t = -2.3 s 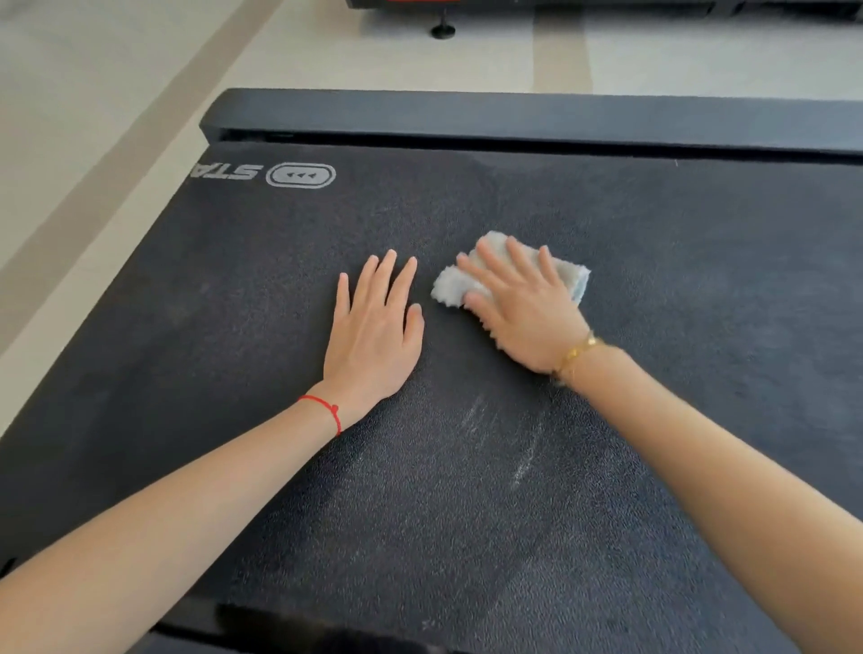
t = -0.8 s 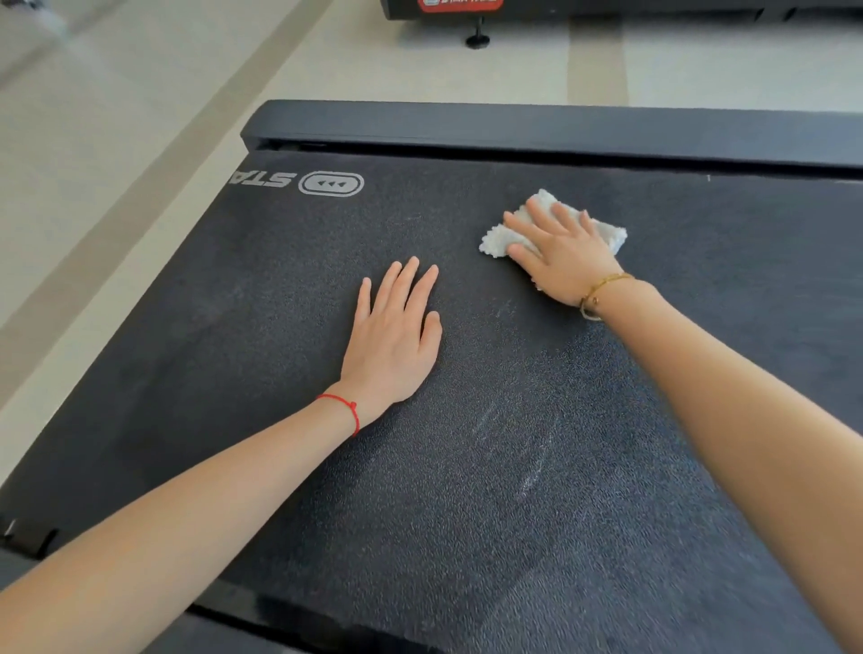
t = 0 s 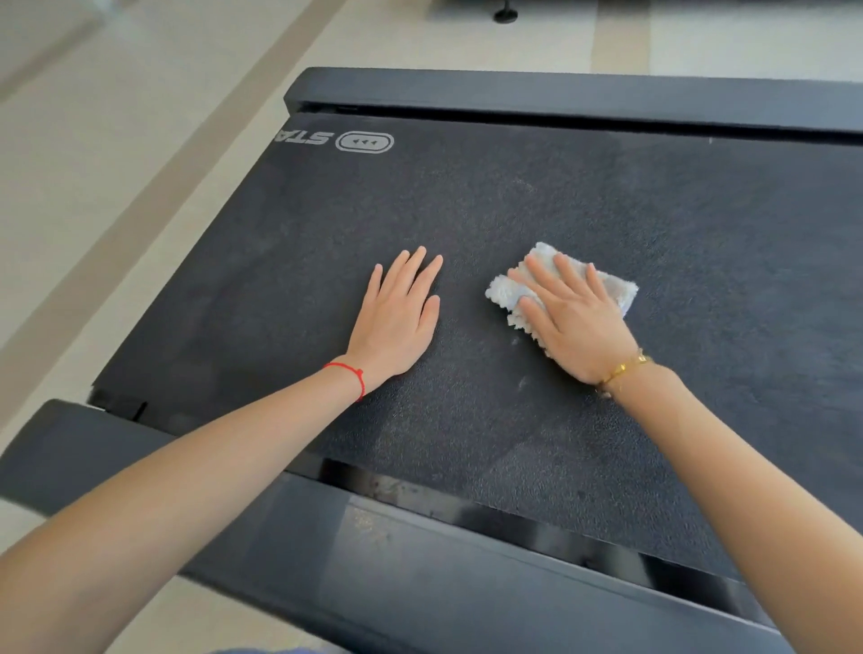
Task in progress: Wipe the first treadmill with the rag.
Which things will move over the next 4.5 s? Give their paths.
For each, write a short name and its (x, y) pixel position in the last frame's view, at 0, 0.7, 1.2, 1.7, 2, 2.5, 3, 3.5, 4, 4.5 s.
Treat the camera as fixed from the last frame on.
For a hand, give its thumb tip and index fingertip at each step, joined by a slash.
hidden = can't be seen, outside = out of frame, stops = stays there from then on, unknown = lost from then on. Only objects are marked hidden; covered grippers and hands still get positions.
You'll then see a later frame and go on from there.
white rag with zigzag edges: (560, 293) (531, 351) (531, 358) (598, 386) (547, 413) (670, 413) (699, 414) (708, 374) (687, 351) (691, 340)
left hand: (430, 293)/(431, 252) (431, 295)/(432, 255) (430, 296)/(432, 256) (432, 297)/(431, 257) (435, 298)/(434, 258) (512, 322)/(515, 276) (554, 324)/(553, 277) (565, 300)/(556, 255) stops
right hand: (527, 300)/(513, 268) (491, 366)/(481, 324) (488, 370)/(484, 325) (555, 392)/(558, 342) (501, 423)/(499, 373) (622, 406)/(628, 359) (654, 406)/(658, 356) (669, 376)/(659, 327) (648, 361)/(638, 311) (648, 353)/(635, 303)

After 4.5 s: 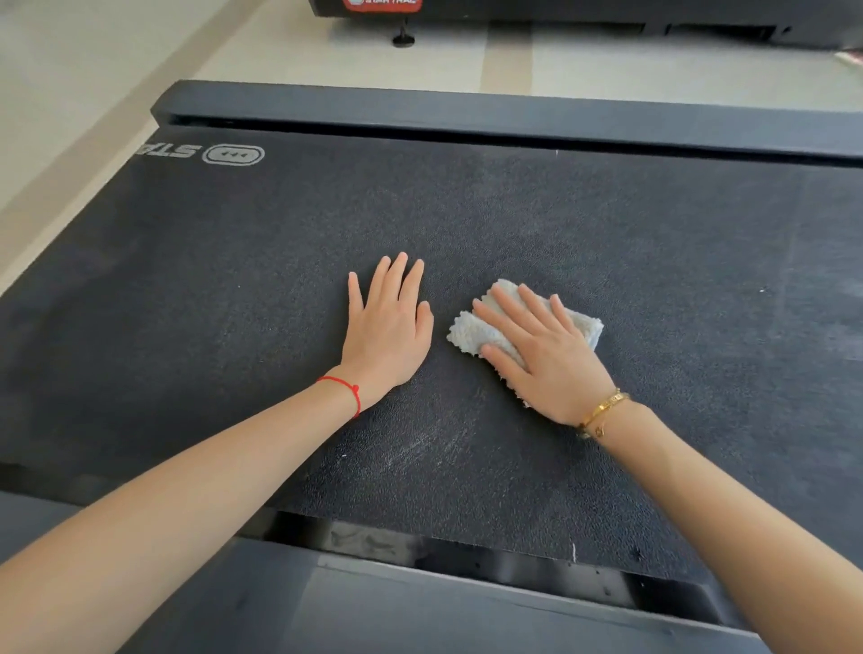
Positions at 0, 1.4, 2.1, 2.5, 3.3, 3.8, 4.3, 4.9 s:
white rag with zigzag edges: (525, 330) (501, 273) (432, 424) (460, 362) (544, 373) (641, 345) (643, 334) (638, 295)
left hand: (421, 301)/(414, 258) (422, 257)/(423, 220) (414, 273)/(424, 241) (411, 282)/(423, 249) (420, 286)/(425, 249) (530, 322)/(521, 273) (537, 324)/(524, 276) (539, 325)/(525, 279)
right hand: (486, 346)/(478, 299) (477, 284)/(465, 251) (397, 459)/(384, 401) (423, 377)/(415, 331) (498, 388)/(503, 335) (601, 344)/(612, 300) (613, 344)/(601, 296) (609, 310)/(595, 267)

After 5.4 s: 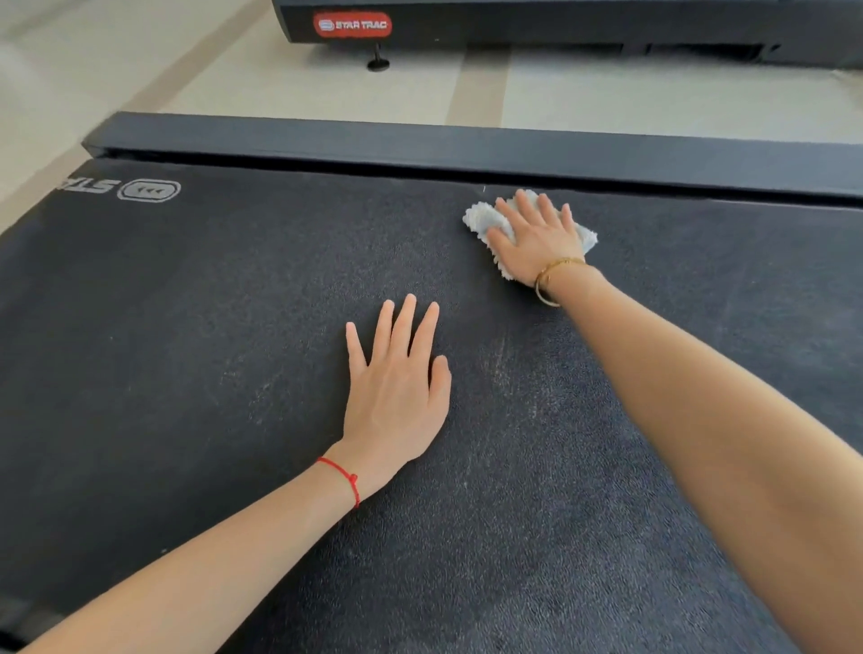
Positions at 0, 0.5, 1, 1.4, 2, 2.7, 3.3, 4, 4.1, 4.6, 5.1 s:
white rag with zigzag edges: (529, 231) (513, 276) (567, 363) (589, 388) (539, 515) (542, 552) (644, 584) (672, 532) (668, 530) (608, 289) (548, 216)
left hand: (438, 354)/(428, 300) (439, 356)/(431, 302) (439, 356)/(430, 302) (438, 356)/(430, 305) (437, 357)/(430, 308) (436, 356)/(429, 308) (447, 366)/(446, 320) (499, 369)/(492, 317) (511, 354)/(501, 305) (524, 345)/(512, 293) (528, 342)/(510, 290)
right hand: (494, 229)/(502, 200) (478, 284)/(472, 248) (521, 381)/(520, 327) (546, 390)/(547, 337) (494, 530)/(480, 456) (485, 577)/(477, 494) (578, 585)/(584, 504) (622, 546)/(606, 465) (627, 544)/(605, 466) (574, 294)/(565, 258) (516, 213)/(510, 190)

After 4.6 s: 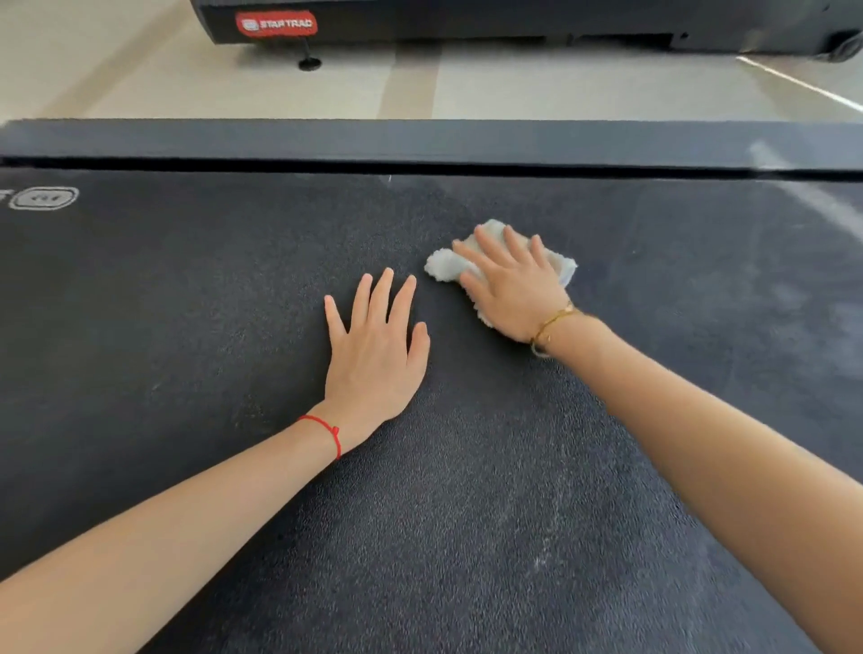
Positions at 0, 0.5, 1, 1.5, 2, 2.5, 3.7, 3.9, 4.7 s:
white rag with zigzag edges: (500, 266) (451, 200) (555, 211) (576, 323) (549, 554) (569, 635) (687, 449) (675, 319) (552, 208)
left hand: (417, 324)/(406, 275) (418, 320)/(406, 273) (419, 321)/(408, 275) (417, 321)/(410, 277) (413, 324)/(404, 282) (450, 426)/(435, 363) (533, 334)/(521, 287) (536, 332)/(523, 283) (541, 331)/(522, 279)
right hand: (468, 272)/(461, 239) (417, 199)/(414, 177) (521, 209)/(519, 187) (545, 332)/(535, 289) (520, 583)/(493, 498) outside/(503, 569) (649, 457)/(630, 393) (638, 310)/(635, 276) (521, 204)/(517, 182)

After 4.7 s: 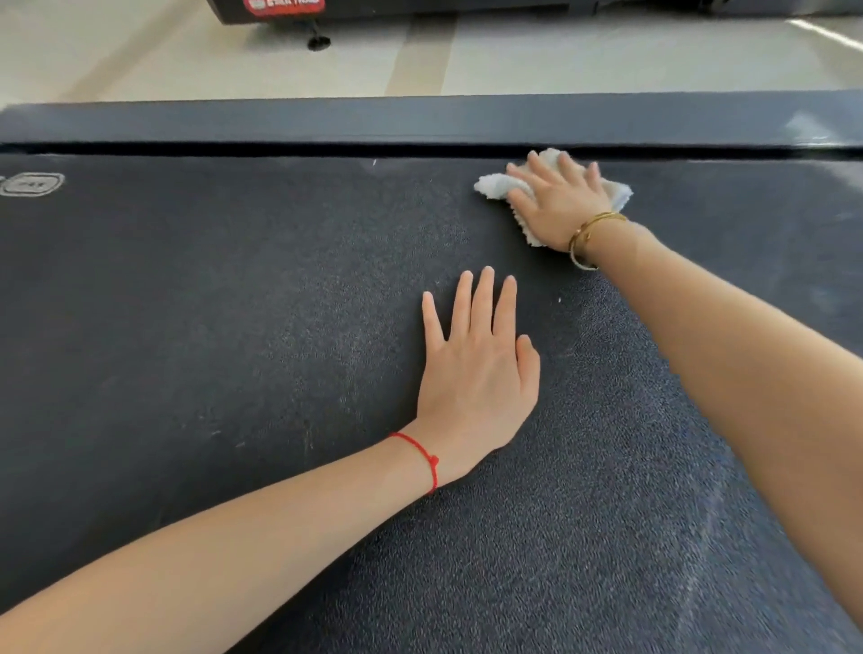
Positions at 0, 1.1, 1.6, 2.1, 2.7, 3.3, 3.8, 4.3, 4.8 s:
white rag with zigzag edges: (552, 194) (696, 476) (830, 601) (857, 626) (805, 290) (744, 194) (840, 346) outside outside
left hand: (522, 335)/(505, 275) (519, 339)/(506, 283) (522, 379)/(527, 320) (617, 358)/(609, 297) (640, 339)/(620, 278) (652, 341)/(619, 280) (636, 340)/(619, 284) (638, 341)/(618, 285) (651, 376)/(633, 314)
right hand: (514, 189)/(513, 165) (640, 487)/(633, 411) (756, 574)/(770, 491) (802, 631)/(779, 522) (769, 287)/(753, 243) (713, 188)/(705, 159) (798, 355)/(770, 301) (825, 557)/(795, 465) outside

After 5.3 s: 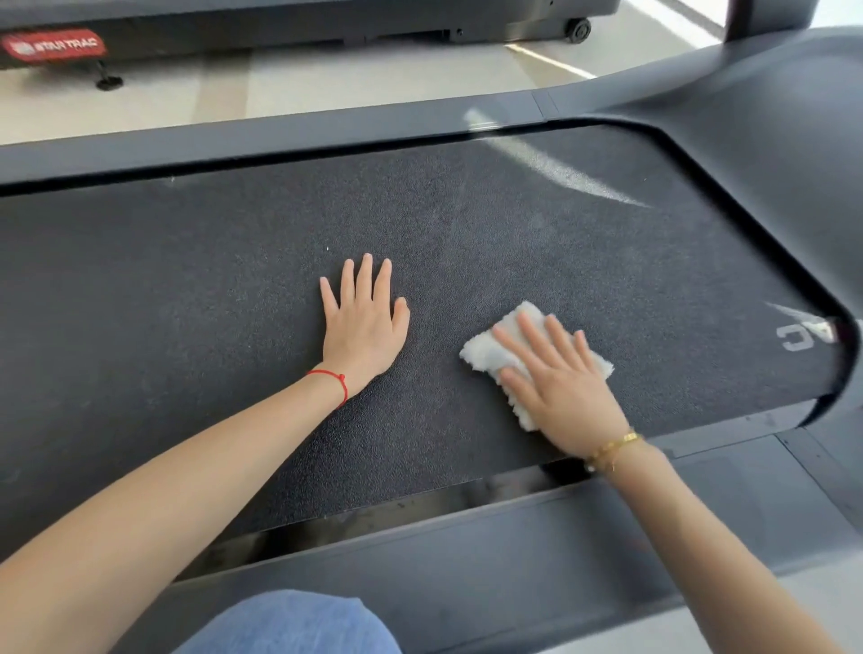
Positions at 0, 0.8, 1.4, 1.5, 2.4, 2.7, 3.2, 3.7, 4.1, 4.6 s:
white rag with zigzag edges: (534, 359) (522, 331) (532, 344) (520, 388) (506, 168) (466, 170) (526, 233) (614, 299) (575, 363) (674, 357)
left hand: (397, 298)/(381, 259) (398, 299)/(382, 260) (398, 298)/(383, 260) (400, 294)/(384, 259) (445, 233)/(428, 199) (447, 235)/(430, 199) (446, 233)/(430, 201) (453, 246)/(440, 213) (484, 277)/(467, 238) (527, 273)/(508, 236)
right hand: (506, 369)/(500, 323) (491, 340)/(482, 301) (502, 358)/(491, 316) (494, 411)/(478, 364) (482, 162)/(482, 146) (444, 172)/(435, 153) (504, 241)/(495, 213) (585, 305)/(579, 270) (554, 377)/(546, 327) (639, 355)/(644, 315)

